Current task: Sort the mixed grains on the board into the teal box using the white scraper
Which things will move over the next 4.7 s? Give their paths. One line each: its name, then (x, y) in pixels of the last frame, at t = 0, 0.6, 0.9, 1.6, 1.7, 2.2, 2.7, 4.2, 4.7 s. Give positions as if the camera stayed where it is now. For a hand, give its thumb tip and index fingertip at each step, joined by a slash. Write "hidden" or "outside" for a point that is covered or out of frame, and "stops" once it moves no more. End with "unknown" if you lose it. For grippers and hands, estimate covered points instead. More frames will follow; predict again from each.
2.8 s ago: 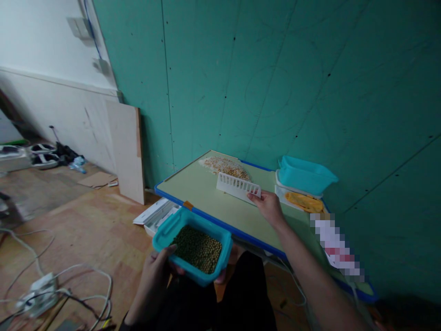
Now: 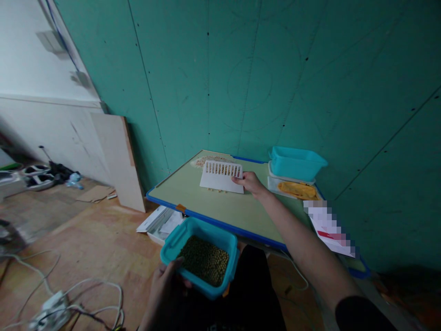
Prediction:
teal plastic box with beans: (201, 256) (196, 254) (199, 253) (199, 247) (197, 247) (192, 245) (195, 250) (197, 256) (197, 257)
white slotted scraper: (222, 177) (218, 180) (224, 183) (228, 209) (229, 189) (221, 204) (240, 175) stops
pile of mixed grains: (214, 162) (214, 162) (211, 163) (204, 169) (204, 169) (204, 169) (204, 169) (201, 168) (198, 167)
left hand: (187, 255)/(183, 278) (182, 253)/(180, 278) (185, 251)/(183, 282) (183, 244)/(183, 271) (180, 243)/(180, 269) (179, 241)/(176, 264) (177, 247)/(179, 275) (183, 254)/(182, 282) (183, 254)/(181, 283)
right hand: (228, 179)/(232, 181) (226, 184)/(228, 185) (232, 190)/(233, 191) (239, 217)/(238, 222) (237, 198)/(237, 201) (232, 210)/(231, 209) (248, 180)/(249, 181) stops

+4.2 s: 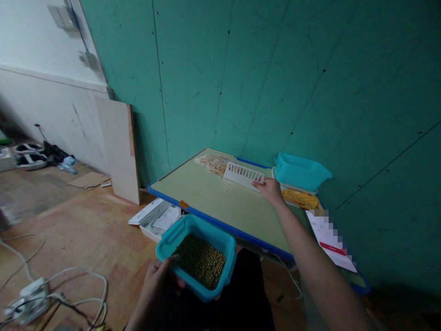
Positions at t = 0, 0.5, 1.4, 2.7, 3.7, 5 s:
teal plastic box with beans: (196, 256) (197, 256) (195, 255) (192, 252) hidden (184, 252)
white slotted scraper: (244, 177) (242, 177) (222, 184) (235, 164) (224, 168) (214, 167)
pile of mixed grains: (216, 165) (214, 165) (224, 167) (220, 168) (222, 175) (215, 173)
right hand: (252, 182)/(254, 185) (250, 183)/(251, 185) (233, 191)/(231, 190) (242, 171)/(244, 170) (231, 173)/(232, 173) (222, 172)/(221, 170)

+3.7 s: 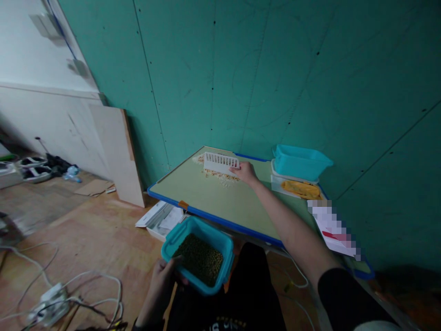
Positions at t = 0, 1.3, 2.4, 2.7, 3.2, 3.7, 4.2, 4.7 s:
teal plastic box with beans: hidden (187, 251) (174, 249) (173, 248) (174, 249) (171, 241) (172, 237) (171, 234)
white slotted scraper: (222, 165) (212, 164) (209, 167) (200, 163) (203, 170) (215, 172) (218, 177) (207, 181)
pile of mixed grains: (219, 172) (215, 171) (214, 175) (213, 176) (212, 175) (210, 161) (215, 163) (215, 163)
right hand: (230, 169)/(231, 169) (220, 169)/(220, 167) (214, 171)/(217, 168) (205, 166)/(209, 164) (210, 171)/(213, 168) (223, 178)/(224, 178) (225, 182)/(226, 184) (215, 187)/(214, 188)

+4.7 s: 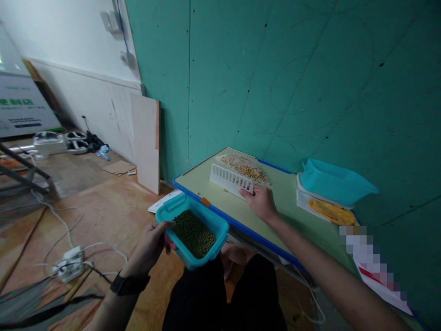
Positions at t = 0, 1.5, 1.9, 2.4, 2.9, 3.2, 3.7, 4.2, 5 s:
teal plastic box with beans: (193, 229) (201, 244) (204, 246) (204, 246) (205, 247) (210, 247) (210, 238) (203, 245) (202, 247)
white slotted scraper: (232, 182) (255, 177) (251, 179) (248, 181) (251, 184) (257, 190) (242, 207) (245, 175) (239, 179)
left hand: (178, 223)/(172, 241) (186, 245)/(185, 269) (188, 245)/(186, 269) (188, 246)/(186, 270) (188, 245)/(187, 272) (194, 244)/(192, 273) (196, 230)/(194, 253) (188, 241)/(184, 267) (187, 243)/(184, 265)
right hand: (239, 190)/(238, 191) (262, 184)/(264, 183) (260, 185)/(260, 184) (256, 187)/(258, 187) (260, 191)/(260, 191) (267, 198)/(266, 199) (254, 218)/(251, 219) (250, 181)/(252, 185) (247, 186)/(248, 190)

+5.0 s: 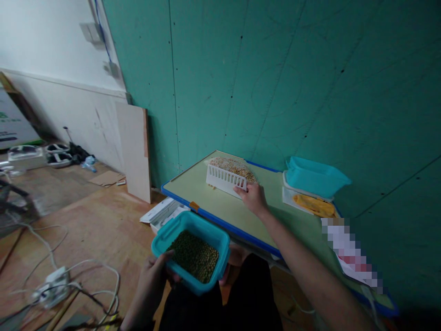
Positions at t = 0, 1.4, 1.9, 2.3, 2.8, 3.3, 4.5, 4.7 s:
teal plastic box with beans: (192, 251) (194, 251) (197, 256) stops
white slotted scraper: (226, 181) (249, 173) (239, 175) (238, 175) (237, 175) (234, 177) (225, 181) (224, 181)
pile of mixed grains: (232, 167) (225, 165) (221, 164) (219, 164) (219, 164) (217, 164) (233, 166) (233, 166)
left hand: (176, 249)/(174, 271) (175, 250)/(173, 277) (177, 252)/(173, 280) stops
right hand: (234, 188)/(236, 191) (255, 176)/(257, 177) (246, 179)/(248, 179) (245, 179)/(247, 178) (244, 179)/(246, 178) (241, 180)/(243, 179) (231, 185)/(235, 182) (230, 186)/(233, 184)

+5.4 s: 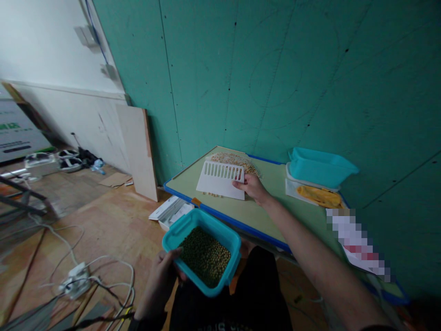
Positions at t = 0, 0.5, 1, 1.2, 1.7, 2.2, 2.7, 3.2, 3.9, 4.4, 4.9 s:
teal plastic box with beans: (202, 250) (199, 249) (199, 248) (202, 249) (206, 245) (204, 241) (194, 236) (195, 236) (206, 247) (215, 255) (215, 256)
white slotted scraper: (221, 179) (219, 182) (223, 183) (228, 182) (249, 194) (245, 194) (231, 195) (234, 183) (266, 168) (268, 174) (266, 175)
left hand: (184, 247)/(182, 272) (182, 246)/(180, 273) (181, 247)/(181, 275) (183, 247)/(180, 273) (187, 241)/(188, 270) (187, 237)/(188, 264) (179, 231)/(179, 253) (179, 233)/(179, 254) unknown
right hand: (229, 184)/(231, 181) (229, 187)/(230, 182) (232, 188)/(234, 184) (236, 188)/(239, 185) (258, 202)/(259, 202) (253, 203)/(254, 204) (241, 201)/(241, 203) (244, 189)/(245, 188) (273, 173)/(276, 173) (276, 179)/(280, 178) (274, 180)/(278, 178)

